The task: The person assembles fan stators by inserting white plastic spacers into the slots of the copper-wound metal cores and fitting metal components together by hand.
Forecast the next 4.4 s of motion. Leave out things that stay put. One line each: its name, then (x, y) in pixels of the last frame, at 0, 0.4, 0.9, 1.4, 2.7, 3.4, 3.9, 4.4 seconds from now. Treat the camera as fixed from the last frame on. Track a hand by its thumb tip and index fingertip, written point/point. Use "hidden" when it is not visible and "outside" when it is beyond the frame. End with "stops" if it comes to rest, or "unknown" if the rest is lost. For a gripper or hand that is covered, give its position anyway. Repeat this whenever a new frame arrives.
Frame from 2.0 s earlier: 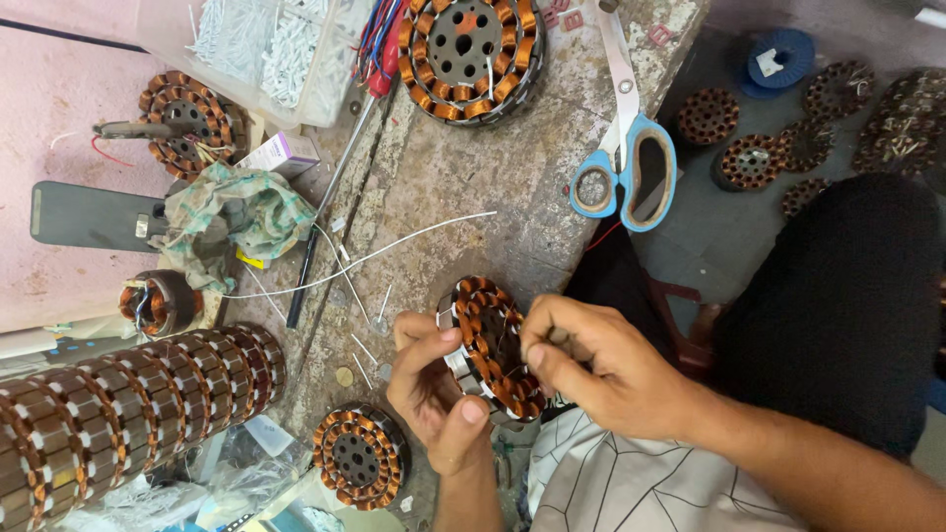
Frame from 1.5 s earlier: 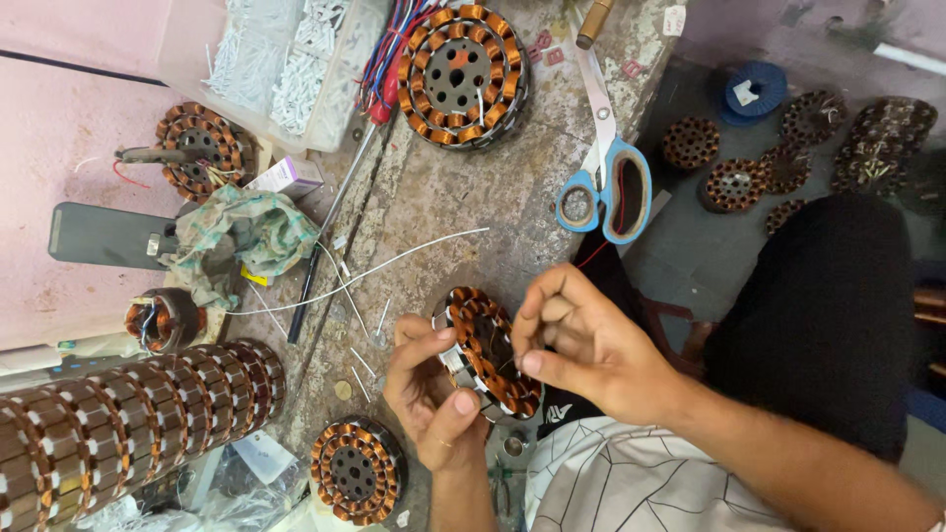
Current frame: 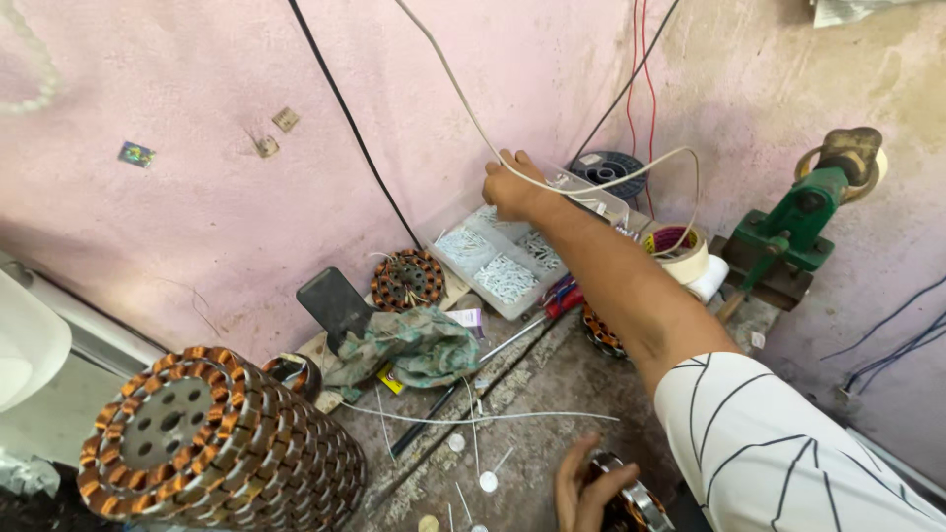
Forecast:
copper-wound fan stator: (627, 498) (617, 487) (620, 502) (644, 508) (745, 517) hidden hidden (727, 501)
short white plastic spacer sleeve: hidden hidden (483, 195) (631, 398) (749, 467) (751, 474) stops
left hand: (632, 489)/(629, 468) (637, 489)/(633, 472) (631, 492)/(626, 470) outside/(639, 466) (748, 481)/(747, 466) (749, 480)/(749, 464) (757, 483)/(757, 459) (743, 481)/(751, 457)
right hand: (506, 207)/(496, 204) (502, 212)/(499, 207) (491, 200)/(493, 192) (648, 406)/(645, 393) (736, 476)/(726, 454) (744, 483)/(749, 461) stops

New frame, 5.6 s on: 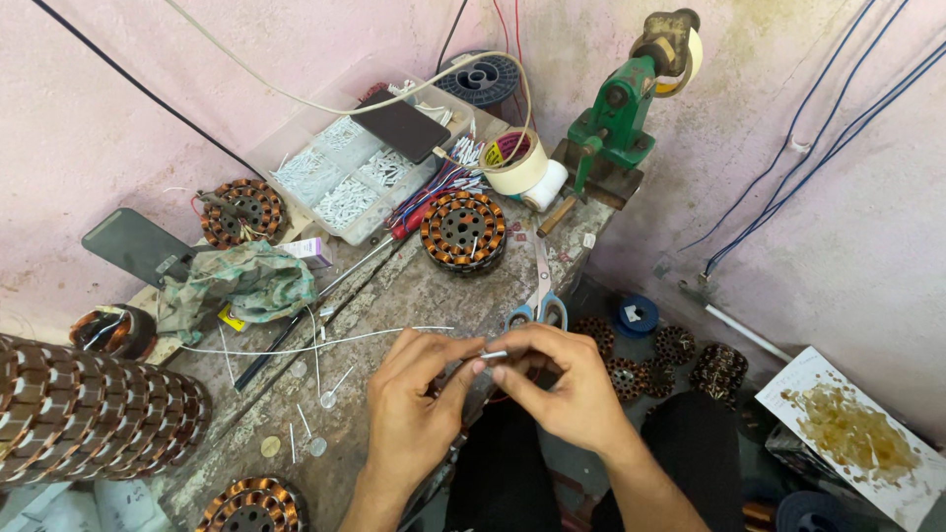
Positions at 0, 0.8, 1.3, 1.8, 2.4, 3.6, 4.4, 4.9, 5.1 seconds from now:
copper-wound fan stator: (461, 387) (438, 428) (445, 393) (444, 389) (452, 391) (425, 412) (461, 416) (437, 412) (434, 409)
short white plastic spacer sleeve: (492, 355) (474, 386) (463, 405) (450, 413) (461, 414) hidden hidden hidden hidden
short white plastic spacer sleeve: hidden (486, 322) (504, 312) stops
left hand: (480, 365)/(479, 340) (419, 380)/(421, 359) (414, 387)/(426, 368) (402, 395)/(429, 374) (417, 399)/(440, 379) (398, 438)/(398, 402) (413, 442)/(403, 427) (421, 436)/(401, 421) (409, 430)/(414, 420)
right hand: (503, 367)/(498, 346) (493, 331)/(491, 320) (480, 413)/(485, 402) (466, 424)/(472, 411) (462, 421)/(474, 405) (477, 439)/(479, 424) (525, 457)/(522, 436) (486, 443)/(482, 425) (472, 433)/(467, 415)

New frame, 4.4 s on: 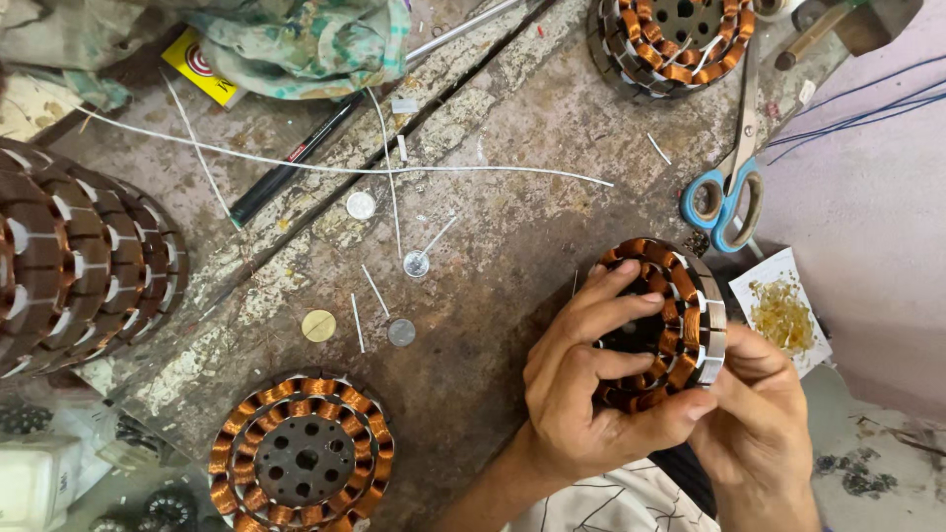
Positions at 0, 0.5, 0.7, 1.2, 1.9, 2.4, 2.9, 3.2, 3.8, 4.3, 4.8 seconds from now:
copper-wound fan stator: (659, 325) (635, 321) (646, 321) (672, 338) (801, 345) (781, 345) (898, 383) (882, 385) (860, 384) (848, 369) (842, 369)
left hand: (710, 405)/(637, 360) (697, 385)/(623, 347) (662, 370)/(638, 343) (612, 360)/(616, 357) (818, 352)/(773, 285) (809, 354)/(826, 297) (856, 363)/(938, 348) (841, 367)/(925, 332) (841, 372)/(884, 367) (831, 367)/(860, 348) (825, 357)/(855, 337)
right hand: (708, 369)/(699, 342) (674, 355)/(676, 335) (675, 348)/(674, 326) (735, 364)/(746, 342) (732, 360)/(731, 324) (740, 333)/(753, 311) (840, 384)/(837, 358) (812, 384)/(808, 362) (812, 389)/(816, 362) (787, 361)/(803, 356) (752, 360)/(758, 359)

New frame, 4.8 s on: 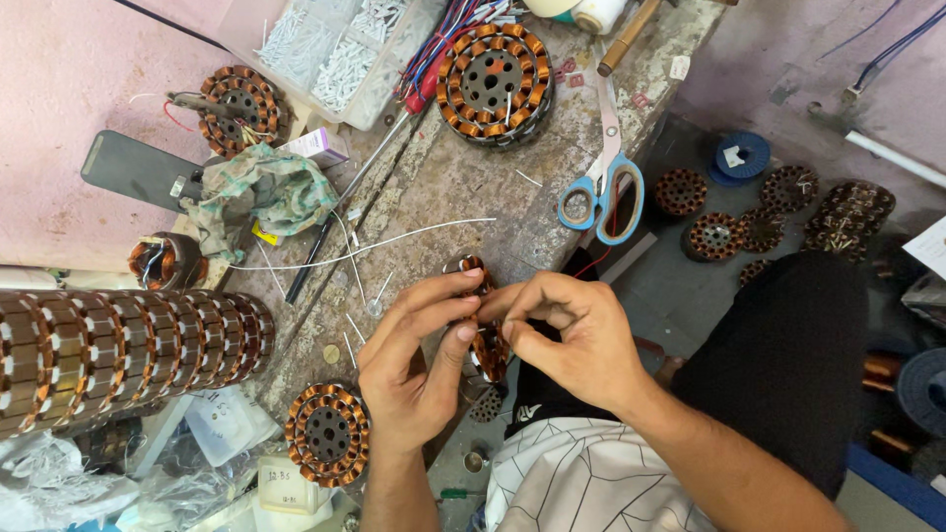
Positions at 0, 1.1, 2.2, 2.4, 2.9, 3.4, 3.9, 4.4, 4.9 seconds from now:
left hand: (472, 318)/(470, 301) (472, 319)/(469, 301) (452, 350)/(448, 303) (455, 352)/(449, 305) (437, 350)/(416, 313) (412, 369)/(416, 333) (451, 355)/(445, 338) stops
right hand: (511, 329)/(512, 327) (497, 328)/(495, 315) (509, 328)/(510, 311) (501, 329)/(501, 317) (503, 336)/(493, 309) (525, 335)/(460, 321) stops

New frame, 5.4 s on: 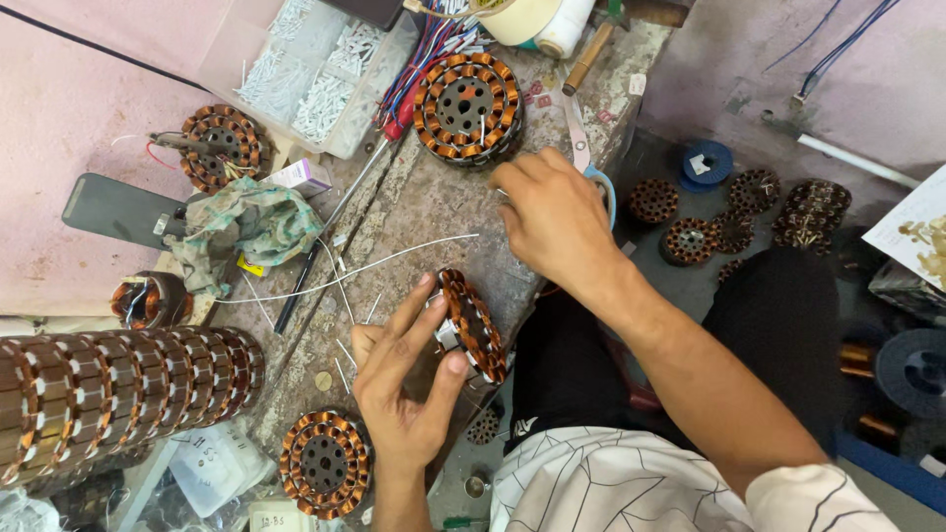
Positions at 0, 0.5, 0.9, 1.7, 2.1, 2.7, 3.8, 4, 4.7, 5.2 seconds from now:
copper-wound fan stator: (469, 327) (467, 314) (469, 305) (469, 305) (469, 306) (466, 315) (485, 326) (479, 316) (469, 314) (467, 309)
short white plastic spacer sleeve: (501, 194) (549, 248) (482, 326) (479, 331) hidden hidden hidden hidden hidden hidden
left hand: (468, 355)/(439, 301) (444, 337)/(427, 285) (442, 333)/(432, 277) (445, 335)/(434, 279) (447, 338)/(433, 283) (444, 341)/(431, 289) (489, 334)/(489, 309) (498, 339)/(498, 318) (472, 325)/(459, 317) (475, 325)/(466, 318)
right hand: (516, 210)/(499, 193) (540, 259)/(535, 246) (495, 330)/(491, 313) (489, 335)/(483, 317) (488, 333)/(488, 319) (489, 339)/(486, 323) (523, 339)/(517, 333) (522, 331)/(512, 325) (515, 332)/(517, 323) (508, 327)/(510, 323)

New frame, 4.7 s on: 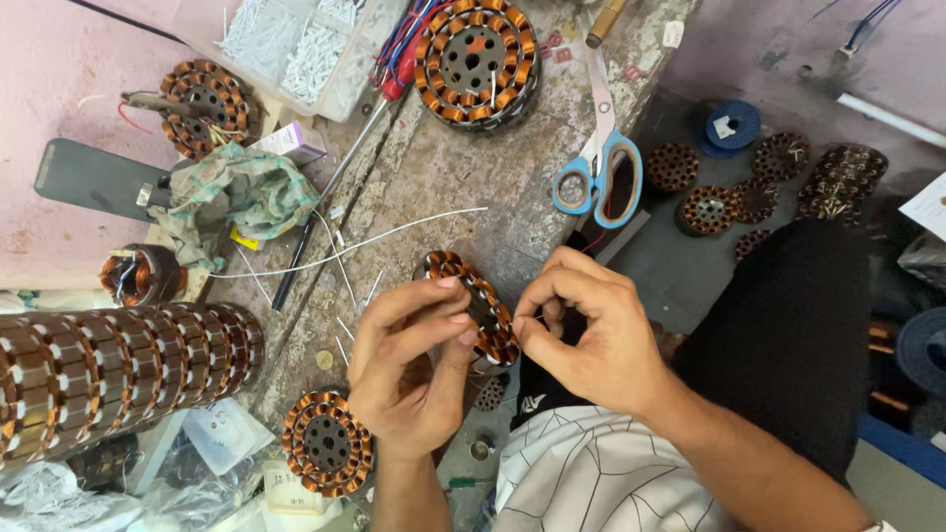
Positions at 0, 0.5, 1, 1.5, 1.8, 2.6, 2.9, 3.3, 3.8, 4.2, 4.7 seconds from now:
left hand: (473, 322)/(459, 315) (476, 321)/(466, 316) (502, 343)/(492, 330) (500, 343)/(496, 333) (487, 335)/(475, 334) (462, 318)/(449, 337) (464, 319)/(451, 338) (467, 322)/(454, 340) (464, 321)/(451, 340) (458, 329)/(425, 334) (450, 362)/(441, 341)
right hand: (520, 324)/(523, 316) (513, 322)/(515, 317) (521, 328)/(523, 333) (518, 333)/(522, 339) (525, 316)/(531, 325) (504, 324)/(509, 323) (505, 325)/(509, 324) (495, 332)/(488, 318) (513, 324)/(513, 311) (504, 334)/(492, 314) (496, 341)/(483, 304)

